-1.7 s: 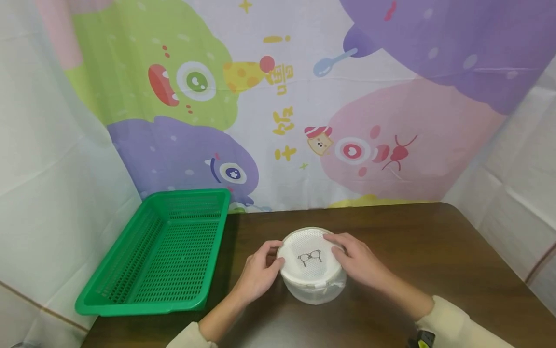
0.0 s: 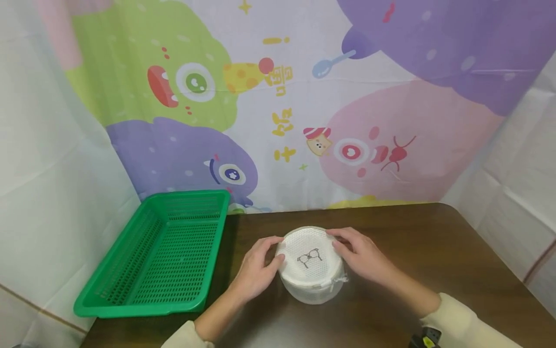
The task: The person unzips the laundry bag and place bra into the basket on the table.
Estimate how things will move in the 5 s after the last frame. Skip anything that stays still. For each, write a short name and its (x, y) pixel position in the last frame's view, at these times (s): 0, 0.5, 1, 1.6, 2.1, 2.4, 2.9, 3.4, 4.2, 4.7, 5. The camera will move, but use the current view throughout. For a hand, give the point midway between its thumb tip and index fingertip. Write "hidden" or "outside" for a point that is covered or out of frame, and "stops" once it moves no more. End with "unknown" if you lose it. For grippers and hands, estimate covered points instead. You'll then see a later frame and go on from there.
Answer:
left hand: (281, 245) (286, 250) (298, 259) (304, 267) (307, 272) (307, 276) (309, 280) (311, 281) (310, 277) stops
right hand: (324, 234) (329, 239) (331, 253) (333, 273) (328, 281) (326, 284) (327, 284) (332, 282) (334, 274) (332, 273) (329, 272)

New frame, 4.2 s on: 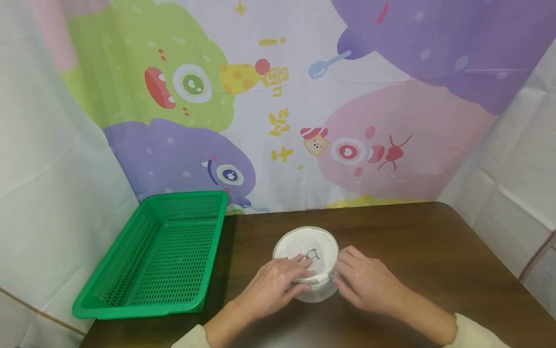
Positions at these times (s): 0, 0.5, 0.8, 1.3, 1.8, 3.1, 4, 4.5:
right hand: (332, 273) (330, 272) (327, 271) (326, 272) (331, 272) (322, 278) stops

